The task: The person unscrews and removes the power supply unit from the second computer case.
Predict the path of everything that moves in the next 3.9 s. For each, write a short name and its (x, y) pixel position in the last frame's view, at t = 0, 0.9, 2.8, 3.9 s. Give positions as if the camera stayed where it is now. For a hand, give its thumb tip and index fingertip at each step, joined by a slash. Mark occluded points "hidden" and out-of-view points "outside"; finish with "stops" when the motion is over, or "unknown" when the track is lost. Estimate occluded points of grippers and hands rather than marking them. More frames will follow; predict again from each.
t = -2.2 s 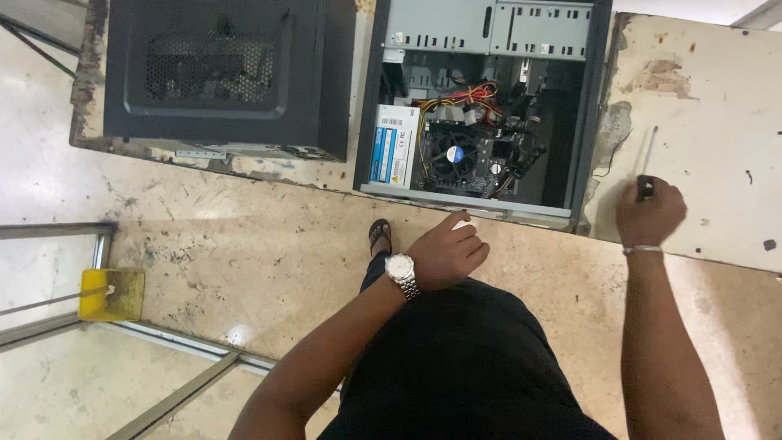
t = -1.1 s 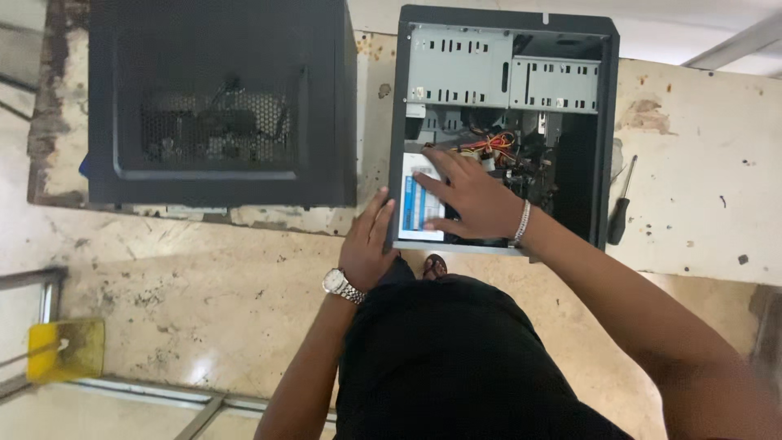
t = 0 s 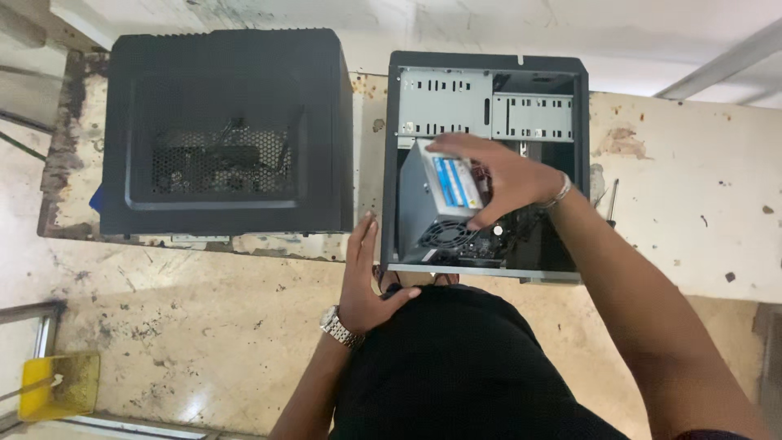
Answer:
grey metal power supply unit: (440, 198) (476, 137) (441, 123) (494, 188)
left hand: (423, 292)/(376, 223) (491, 198)/(411, 138) (424, 207)/(405, 209) (490, 194)/(430, 143)
right hand: (472, 233)/(429, 147) (539, 115)/(507, 81) (723, 147)/(696, 131) (520, 166)/(549, 123)

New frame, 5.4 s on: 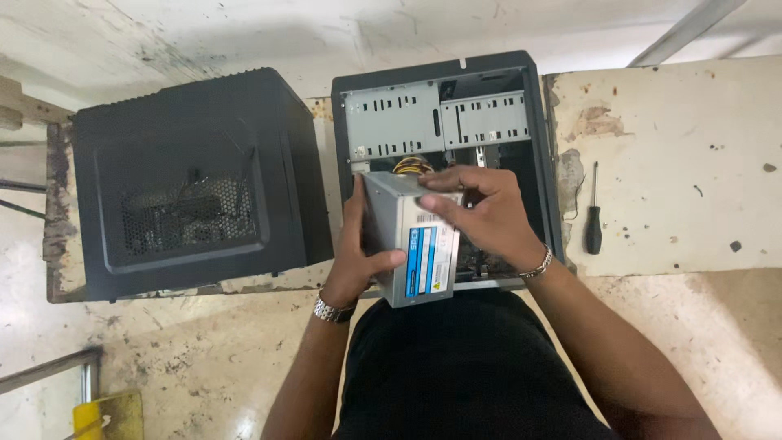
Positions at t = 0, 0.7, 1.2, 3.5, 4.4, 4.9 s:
grey metal power supply unit: (412, 238) (403, 238) (399, 242) (401, 210) (416, 227) (434, 226)
left hand: (403, 268)/(352, 183) (383, 301)/(361, 170) (364, 311)/(373, 175) (422, 253)/(358, 197) (436, 271)/(393, 229) (458, 276)/(409, 232)
right hand: (429, 208)/(426, 187) (471, 231)/(443, 198) (450, 216)/(436, 201) (725, 169)/(739, 154) (479, 233)/(478, 234) (489, 238)/(480, 233)

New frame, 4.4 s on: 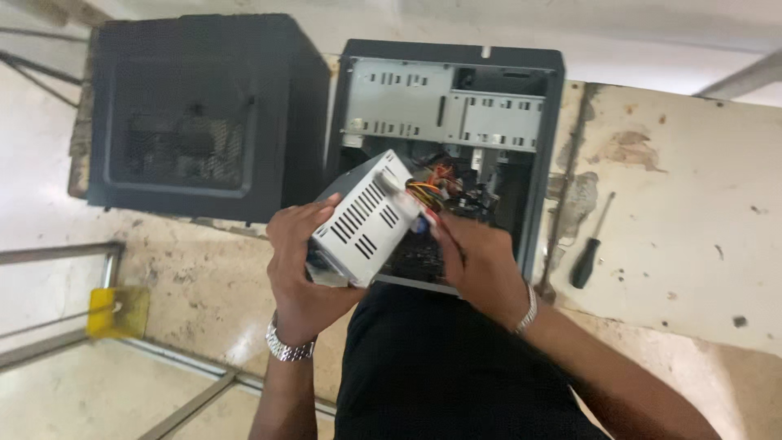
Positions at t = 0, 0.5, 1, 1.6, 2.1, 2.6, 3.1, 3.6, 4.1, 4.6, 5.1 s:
grey metal power supply unit: (360, 220) (381, 223) (377, 220) (370, 219) (395, 211) (378, 236) (336, 232) (327, 207) (335, 210) (330, 210) (347, 219)
red and white toothbrush: (424, 213) (431, 218) (415, 248) (439, 215) (468, 192) (440, 180) (445, 151) (435, 170) (385, 235) (422, 202) (417, 211)
left hand: (374, 268)/(330, 217) (396, 279)/(348, 224) (389, 272)/(346, 228) (387, 262)/(342, 228) (439, 295)/(466, 281) (358, 260)/(312, 187) (328, 271)/(271, 190) (323, 253)/(266, 172) (327, 248)/(283, 167) (318, 251)/(274, 168) (326, 276)/(290, 194)
right hand: (436, 240)/(438, 241) (443, 249)/(438, 241) (430, 276)/(426, 264) (440, 240)/(428, 257) (446, 209)/(442, 211) (414, 242)/(419, 201) (414, 163)/(417, 197) (424, 213)/(438, 180) (390, 252)/(379, 242) (432, 236)/(427, 215) (429, 247)/(423, 238)

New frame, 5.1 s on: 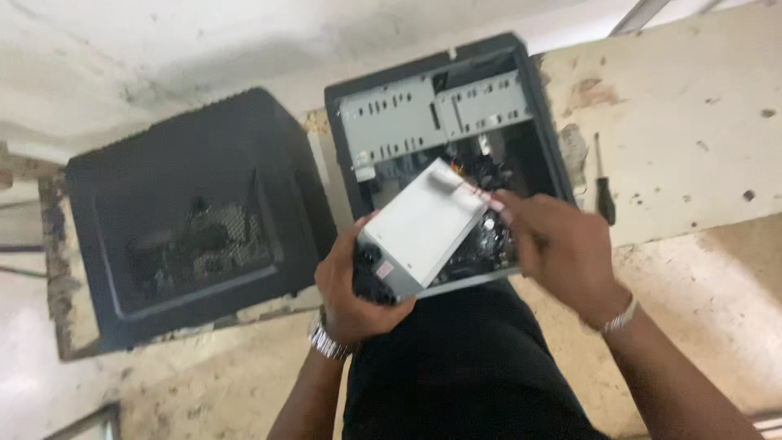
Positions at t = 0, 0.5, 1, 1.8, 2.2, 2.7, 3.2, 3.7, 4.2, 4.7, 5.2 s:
grey metal power supply unit: (419, 231) (419, 234) (410, 234) (427, 215) (422, 219) (460, 224) (466, 253) (459, 253) (437, 221) (439, 217) (424, 210)
red and white toothbrush: (483, 196) (481, 202) (487, 202) (539, 212) (528, 207) (490, 167) (468, 179) (486, 165) (469, 307) (489, 316) (513, 232)
left hand: (416, 296)/(358, 228) (418, 300)/(363, 239) (414, 295)/(359, 232) (446, 262)/(420, 186) (437, 257)/(356, 175) (470, 309)/(372, 190) (465, 309)/(397, 208) (460, 307)/(408, 228) (441, 282)/(370, 212) (447, 271)/(375, 217) (443, 257)/(353, 205)
right hand: (511, 223)/(499, 217) (500, 234)/(490, 231) (505, 230)/(498, 214) (479, 236)/(483, 199) (477, 247)/(486, 210) (499, 195)/(476, 201) (473, 198)/(447, 219) (491, 178)/(471, 199) (516, 282)/(495, 236) (504, 278)/(502, 261) (548, 264)/(506, 224)

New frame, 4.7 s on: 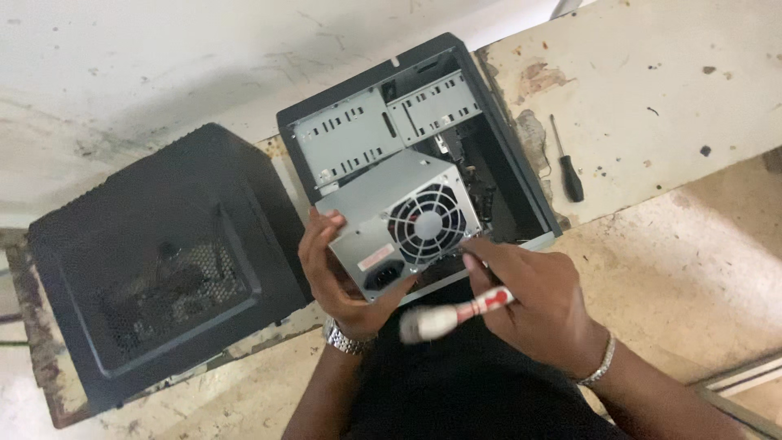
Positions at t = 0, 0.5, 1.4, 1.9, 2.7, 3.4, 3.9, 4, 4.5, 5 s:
grey metal power supply unit: (397, 225) (381, 221) (380, 229) (374, 231) (371, 235) (399, 247) (381, 237) (365, 230) (365, 225) (358, 244)
red and white toothbrush: (462, 313) (479, 225) (481, 209) (444, 266) (459, 261) (471, 238) (508, 192) (501, 206) (448, 189) (432, 185)
left hand: (416, 276)/(332, 237) (410, 263)/(307, 228) (404, 258)/(305, 239) (403, 259)/(300, 243) (400, 271)/(309, 242) (419, 280)/(338, 254) (410, 269)/(308, 242) (399, 266)/(294, 244) (333, 255)/(308, 244) (399, 299)/(304, 285)
right hand: (470, 273)/(465, 257) (517, 250)/(470, 218) (504, 236)/(509, 229) (480, 286)/(482, 284) (489, 280)/(491, 270) (485, 247)/(483, 247) (528, 222)/(518, 227) (483, 246)/(486, 257) (411, 237)/(440, 246) (410, 238)/(429, 244)

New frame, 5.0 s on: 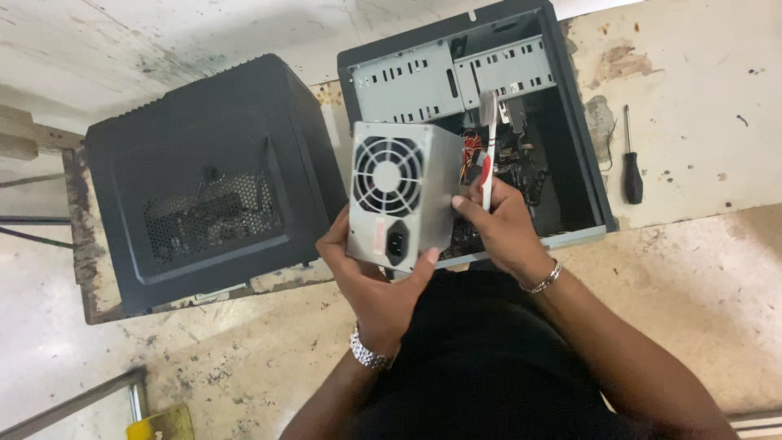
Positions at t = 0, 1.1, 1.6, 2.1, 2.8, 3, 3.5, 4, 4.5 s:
grey metal power supply unit: (403, 196) (409, 158) (419, 161) (408, 162) (413, 202) (412, 199) (412, 195) (427, 203) (434, 212)
red and white toothbrush: (490, 150) (493, 214) (445, 219) (527, 144) (490, 172) (435, 277) (484, 253) (459, 248) (468, 216)
left hand: (438, 256)/(345, 223) (417, 212)/(341, 167) (416, 213)/(348, 165) (391, 208)/(332, 174) (394, 224)/(368, 192) (390, 235)/(374, 198) (385, 230)/(364, 191) (410, 243)/(371, 199) (426, 254)/(381, 207)
right hand: (455, 201)/(474, 211) (514, 232)/(504, 239) (469, 230)/(472, 238) (532, 182)/(514, 208) (488, 204)/(479, 208) (461, 304)/(477, 303) (493, 268)/(509, 286) (475, 273)/(492, 289) (492, 238)/(503, 266)

